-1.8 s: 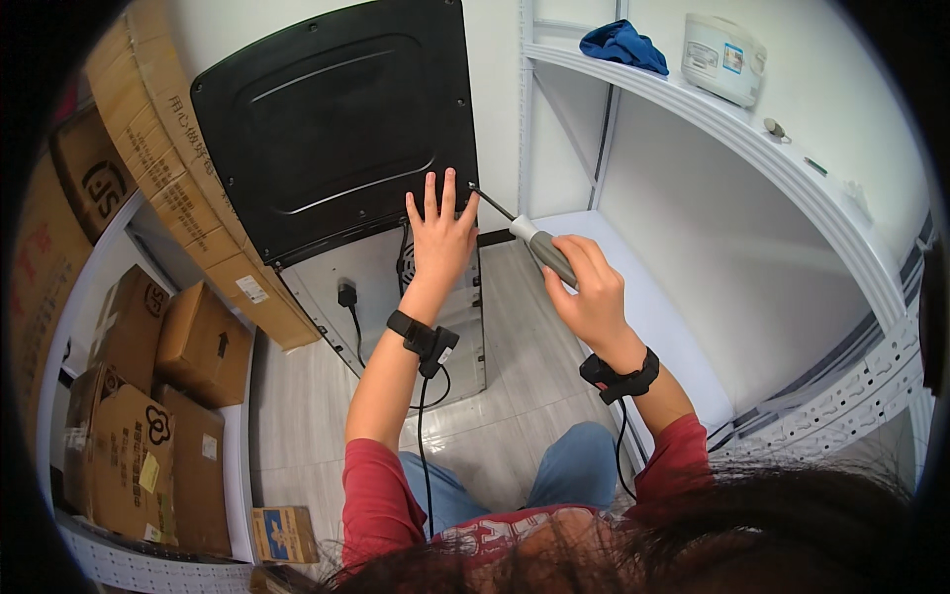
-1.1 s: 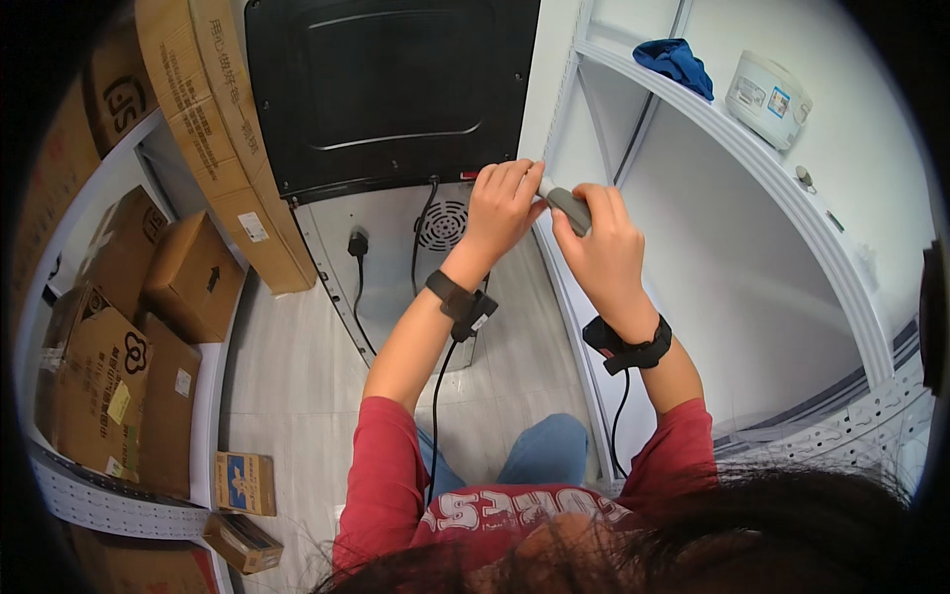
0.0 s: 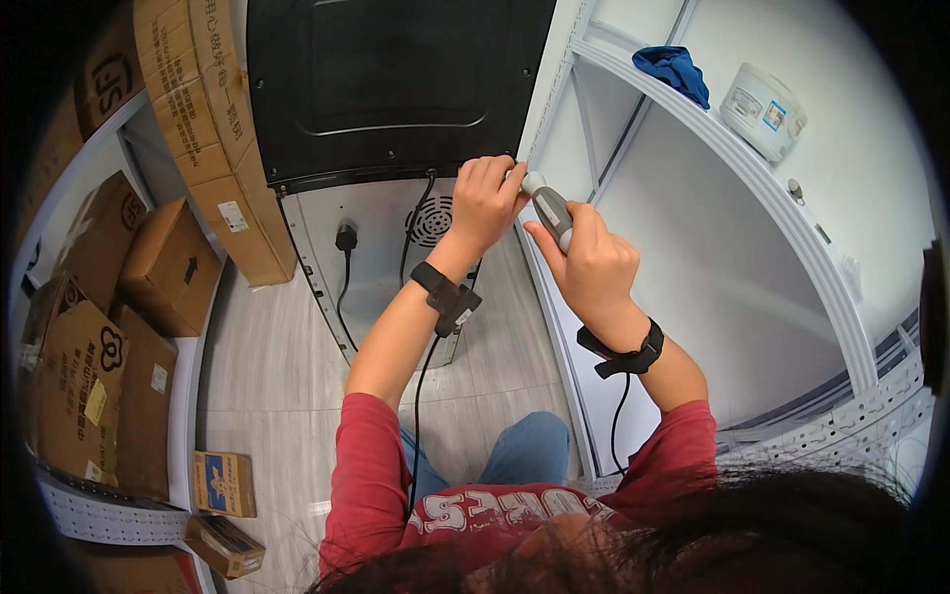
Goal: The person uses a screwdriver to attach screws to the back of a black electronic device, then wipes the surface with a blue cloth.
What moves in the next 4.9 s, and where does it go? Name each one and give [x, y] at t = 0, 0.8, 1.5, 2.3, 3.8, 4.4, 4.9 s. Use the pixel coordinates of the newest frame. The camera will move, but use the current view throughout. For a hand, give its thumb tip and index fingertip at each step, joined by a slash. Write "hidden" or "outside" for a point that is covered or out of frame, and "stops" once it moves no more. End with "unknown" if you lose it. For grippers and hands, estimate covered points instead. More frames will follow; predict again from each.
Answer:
large gray-handled screwdriver: [543, 199] [541, 204] [543, 209] [535, 221] [545, 217] [540, 226] [550, 214]
left hand: [516, 188]/[525, 165] [524, 202]/[527, 168] [526, 207]/[538, 180] [530, 210]/[535, 185] [540, 202]/[546, 175] [539, 202]/[541, 184] [536, 203]/[547, 183]
right hand: [533, 226]/[568, 215] [550, 239]/[550, 219] [557, 239]/[553, 214] [554, 252]/[545, 224] [547, 248]/[553, 222] [541, 243]/[543, 217] [552, 240]/[556, 216]

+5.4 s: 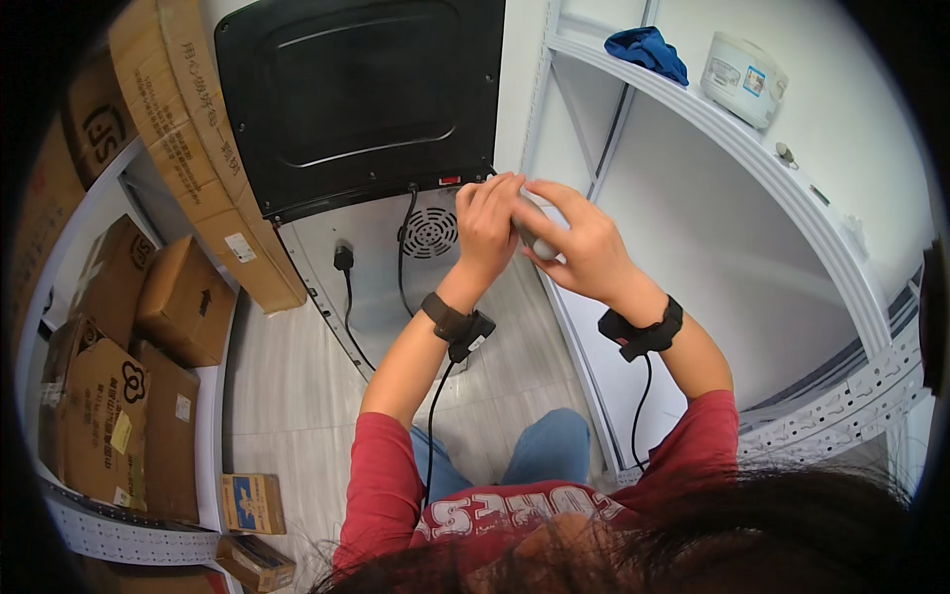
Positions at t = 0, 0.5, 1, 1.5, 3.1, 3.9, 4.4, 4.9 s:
large gray-handled screwdriver: [522, 223] [527, 219] [527, 221] [528, 216] [552, 195] [688, 124] [838, 158] [819, 178]
left hand: [518, 204]/[521, 178] [522, 202]/[523, 178] [525, 210]/[526, 189] [528, 204]/[526, 182] [485, 194]/[483, 162] [639, 145]/[663, 102] [810, 168]/[834, 157] [772, 177]/[794, 160]
right hand: [532, 240]/[520, 208] [538, 237]/[529, 224] [532, 248]/[523, 226] [538, 238]/[524, 217] [543, 222]/[575, 194] [683, 186]/[711, 145] [811, 193]/[818, 204] [794, 184]/[805, 215]

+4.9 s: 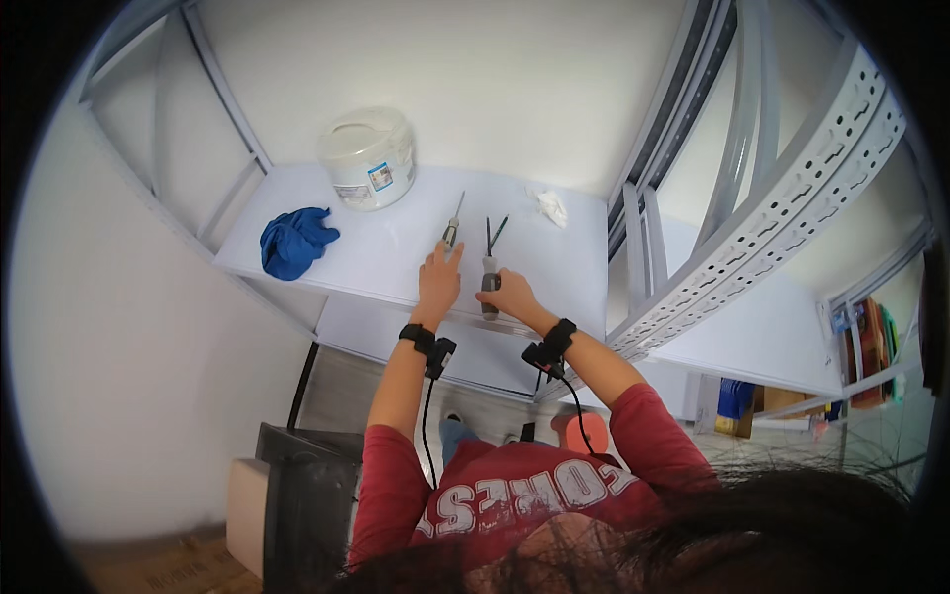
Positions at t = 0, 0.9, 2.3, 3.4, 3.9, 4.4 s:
large gray-handled screwdriver: [490, 270] [481, 228] [470, 236] stops
blue cloth: [295, 242] [295, 242] [299, 304] [257, 477] [243, 474] [284, 528]
left hand: [454, 273]/[460, 240] [475, 267]/[483, 235] [289, 332]/[286, 299] [287, 557]/[271, 558] [286, 562]/[256, 577] [304, 554]/[274, 568]
right hand: [475, 296]/[496, 283] [493, 241]/[496, 239] [306, 323]/[277, 272] [262, 495]/[231, 476] [260, 485]/[226, 468] [316, 534]/[302, 547]

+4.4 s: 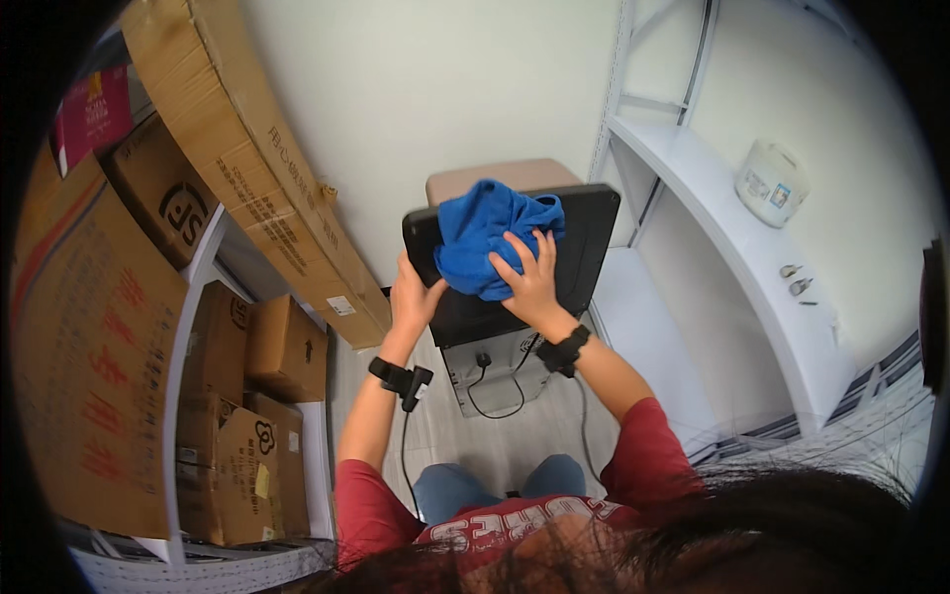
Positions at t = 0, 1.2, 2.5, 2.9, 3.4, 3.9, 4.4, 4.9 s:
blue cloth: [490, 238] [470, 288] [478, 278] [500, 266] [506, 290] [569, 326] [727, 355] [813, 292]
left hand: [446, 281]/[407, 247] [445, 313]/[420, 285] [435, 322]/[425, 286] [441, 319]/[422, 286] [441, 330]/[420, 301] [515, 317]/[542, 273] [600, 346]/[651, 296] [734, 394]/[741, 330]
right hand: [501, 281]/[490, 258] [482, 323]/[469, 312] [488, 316]/[474, 308] [501, 310]/[495, 297] [527, 330]/[516, 298] [598, 363]/[602, 287] [804, 254]/[807, 252] [901, 183]/[895, 180]

